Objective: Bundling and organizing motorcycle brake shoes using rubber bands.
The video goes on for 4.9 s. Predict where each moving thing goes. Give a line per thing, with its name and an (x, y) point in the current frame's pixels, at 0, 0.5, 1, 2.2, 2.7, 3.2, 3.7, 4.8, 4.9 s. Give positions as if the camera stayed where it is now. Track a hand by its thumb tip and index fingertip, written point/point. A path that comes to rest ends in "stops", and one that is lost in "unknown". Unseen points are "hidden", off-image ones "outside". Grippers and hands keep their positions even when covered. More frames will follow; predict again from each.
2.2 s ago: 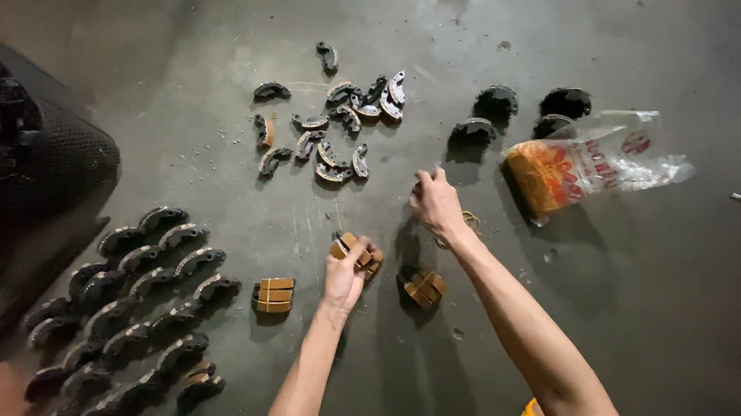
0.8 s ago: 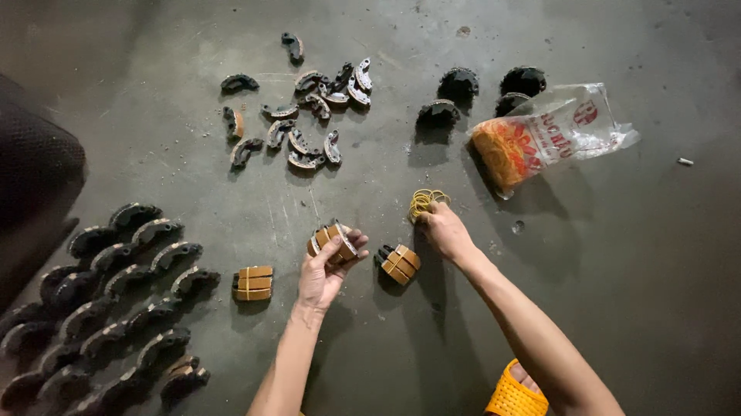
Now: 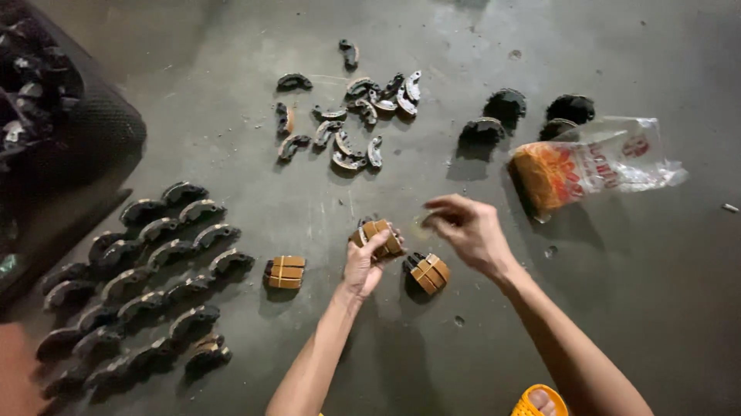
tan brake shoe stack: (377, 238) (368, 229) (378, 225) (380, 221) (391, 233) (423, 287) (401, 238) (403, 230) (403, 227)
yellow rubber band: (421, 224) (407, 241) (399, 236) (412, 229) (392, 234) (419, 278) (401, 242) (407, 229) (403, 227)
left hand: (385, 233)/(383, 225) (385, 232)/(379, 219) (393, 222)/(392, 235) (393, 219)/(384, 214) (414, 245)/(407, 234) (438, 315)/(442, 298) (392, 226)/(399, 232) (398, 222)/(404, 236) (371, 212)/(407, 219)
right hand: (432, 224)/(421, 205) (421, 261)/(420, 248) (412, 220)/(431, 240) (473, 232)/(444, 227) (401, 293)/(388, 248) (418, 249)/(421, 243) (413, 244)/(418, 222) (396, 251)/(403, 225) (383, 259)/(407, 214)

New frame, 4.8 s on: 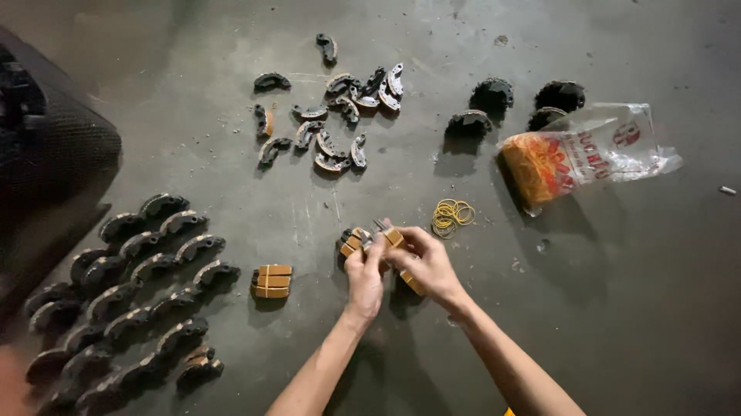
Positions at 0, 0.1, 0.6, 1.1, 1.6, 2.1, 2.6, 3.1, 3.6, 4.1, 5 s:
tan brake shoe stack: (387, 238) (386, 234) (395, 194) stops
plastic bag of rubber bands: (582, 154) (582, 154) (582, 154) (582, 154) (582, 154) (582, 154) (626, 188) (637, 181) stops
dark brake shoe stack: (468, 125) (468, 125) (468, 125) (468, 125) (468, 125) (468, 125) (468, 125) (461, 131) (423, 172) (386, 174) (412, 178)
yellow rubber band: (390, 237) (386, 235) (395, 195) (402, 192) stops
left hand: (381, 230)/(388, 244) (352, 222)/(391, 226) (368, 234)/(367, 226) (343, 244)/(352, 243) (359, 238)/(368, 236) (394, 247)/(399, 244) (426, 229)/(431, 223) (400, 205)/(405, 200) (399, 158)/(430, 165) (398, 178)/(396, 163) (440, 180)/(432, 177)
right hand: (381, 259)/(388, 231) (369, 267)/(393, 218) (405, 214)/(399, 174) (457, 232)/(458, 213) (423, 277)/(425, 264) (619, 113)/(671, 78) (667, 206)/(664, 206) (457, 129)/(457, 123) (419, 189)/(405, 178) (459, 206)/(456, 200) (440, 176)/(435, 164)

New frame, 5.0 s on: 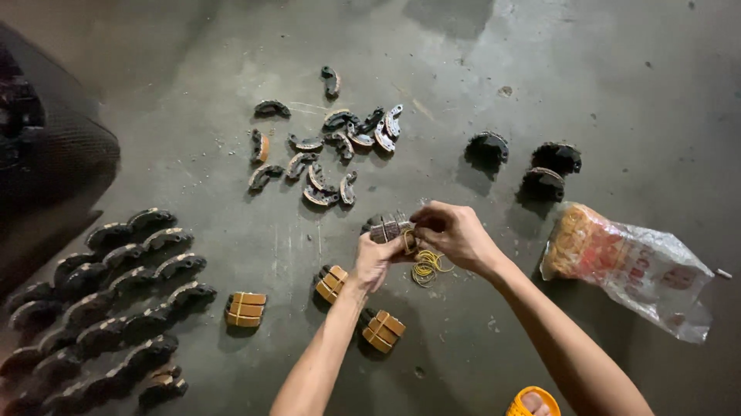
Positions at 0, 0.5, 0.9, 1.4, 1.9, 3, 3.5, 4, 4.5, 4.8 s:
dark brake shoe stack: (390, 230) (386, 234) (398, 266) (400, 227) (392, 218) (409, 261) (445, 305) (451, 180) (462, 180) (462, 180)
dark brake shoe stack: (486, 149) (486, 149) (486, 149) (486, 149) (486, 149) (486, 149) (486, 149) (486, 149) (483, 146) (417, 204)
yellow rubber band: (409, 239) (407, 236) (423, 249) (411, 236) (407, 222) (416, 257) (438, 209) (452, 179) (466, 178) (466, 178)
left hand: (418, 237)/(412, 231) (419, 241)/(409, 234) (409, 282)/(410, 270) (416, 247)/(407, 247) (405, 240)/(394, 239) (425, 282)/(413, 273) (443, 322)/(459, 285) (450, 202)/(435, 197) (410, 214)/(416, 213) (388, 179)/(431, 194)
right hand: (417, 235)/(414, 221) (418, 236)/(414, 223) (432, 246)/(433, 238) (429, 226)/(439, 238) (457, 245)/(419, 227) (434, 254)/(433, 251) (419, 289)/(420, 288) (455, 202)/(467, 161) (479, 145)/(478, 138) (412, 205)/(393, 190)

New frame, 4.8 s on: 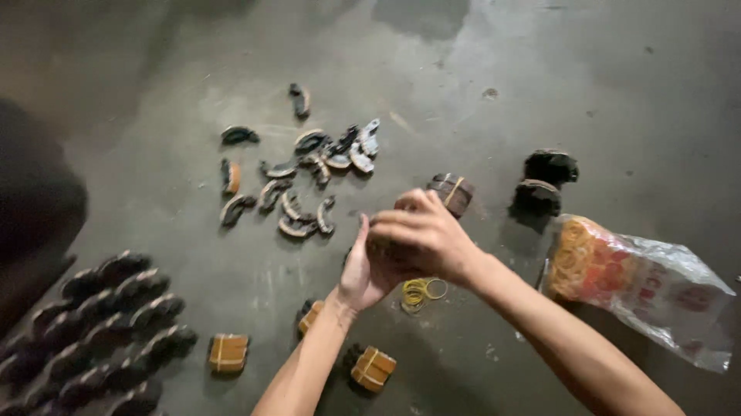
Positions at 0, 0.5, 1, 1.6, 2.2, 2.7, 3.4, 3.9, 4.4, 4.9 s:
dark brake shoe stack: (391, 243) (328, 268) (338, 280) (355, 292) (349, 281) (415, 341) (417, 313) (361, 272) (369, 279) (410, 306)
yellow rubber band: hidden hidden (436, 282) (386, 285) (372, 280) (383, 339) (390, 305) (395, 282) (369, 291) hidden
left hand: (361, 210)/(411, 223) (346, 271)/(349, 252) (351, 280)/(356, 261) (339, 264)/(369, 269) (383, 284)/(375, 273) (395, 314)/(439, 318) (433, 352)/(425, 341) (382, 282)/(376, 275) (394, 294)/(388, 295) (412, 299)/(420, 314)
right hand: (387, 242)/(364, 228) (438, 254)/(431, 243) (442, 275)/(440, 272) (393, 288)/(387, 275) (385, 281)/(386, 261) (359, 312)/(364, 297) (402, 276)/(405, 273) (479, 257)/(422, 256) (398, 299)/(391, 289) (379, 279)/(373, 270)

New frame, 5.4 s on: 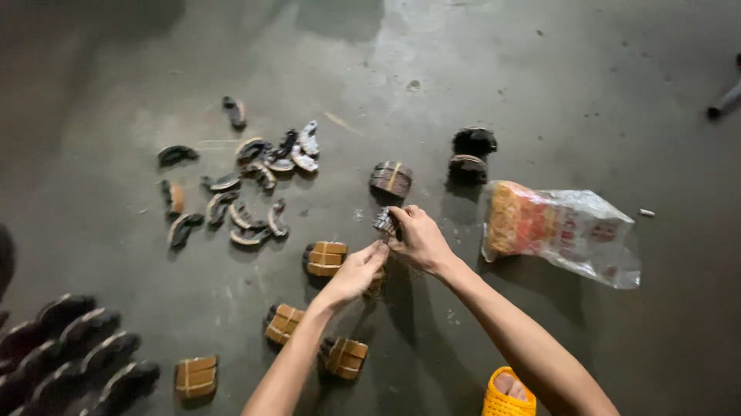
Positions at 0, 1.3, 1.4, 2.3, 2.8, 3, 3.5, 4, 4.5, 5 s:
dark brake shoe stack: (468, 170) (284, 268) (283, 260) (289, 266) (303, 266) (312, 270) (300, 267) (361, 286) (321, 258) (341, 264)
yellow rubber band: hidden hidden hidden (380, 258) (367, 256) (340, 271) (338, 273) (359, 299) (350, 256) (345, 281)
left hand: (389, 249)/(384, 244) (253, 276)/(288, 249) (273, 273)/(283, 244) (297, 267)/(294, 251) (318, 264)/(313, 256) (309, 262)/(315, 261) (313, 271)/(311, 258) (370, 340)/(372, 302) (337, 272)/(329, 266) (363, 289)/(349, 275)
right hand: (394, 243)/(389, 208) (355, 243)/(339, 237) (367, 251)/(363, 248) (376, 262)/(377, 256) (375, 258)/(368, 250) (338, 273)/(336, 261) (358, 291)/(353, 262) (350, 254)/(351, 252) (409, 224)/(374, 245) (353, 343)/(339, 300)

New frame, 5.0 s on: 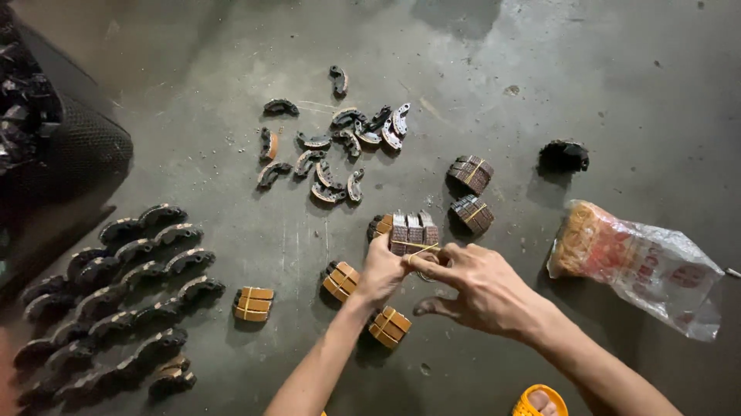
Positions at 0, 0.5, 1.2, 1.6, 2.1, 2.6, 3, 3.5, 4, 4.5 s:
dark brake shoe stack: (413, 233) (433, 299) (434, 227) (466, 203) (497, 145) stops
dark brake shoe stack: (563, 157) (563, 157) (563, 157) (563, 157) (563, 157) (537, 151) (385, 205) (358, 238) (364, 242) (367, 240)
yellow rubber band: (418, 247) (431, 293) (441, 227) (472, 214) (503, 142) stops
left hand: (435, 258)/(424, 243) (420, 331)/(456, 310) (460, 223)/(443, 251) (482, 211)/(467, 233) (482, 190)/(477, 184) (453, 181)/(454, 189) (352, 159)/(404, 178) (348, 242)/(371, 211) (372, 241)/(377, 225) (377, 241)/(378, 230)
right hand: (418, 302)/(412, 261) (451, 272)/(448, 263) (459, 218)/(455, 207) (459, 228)/(479, 191) (534, 110)/(537, 127) (530, 166)/(527, 141) (381, 208)/(361, 196) (441, 241)/(442, 240) (428, 229)/(429, 226) (433, 233)/(437, 216)

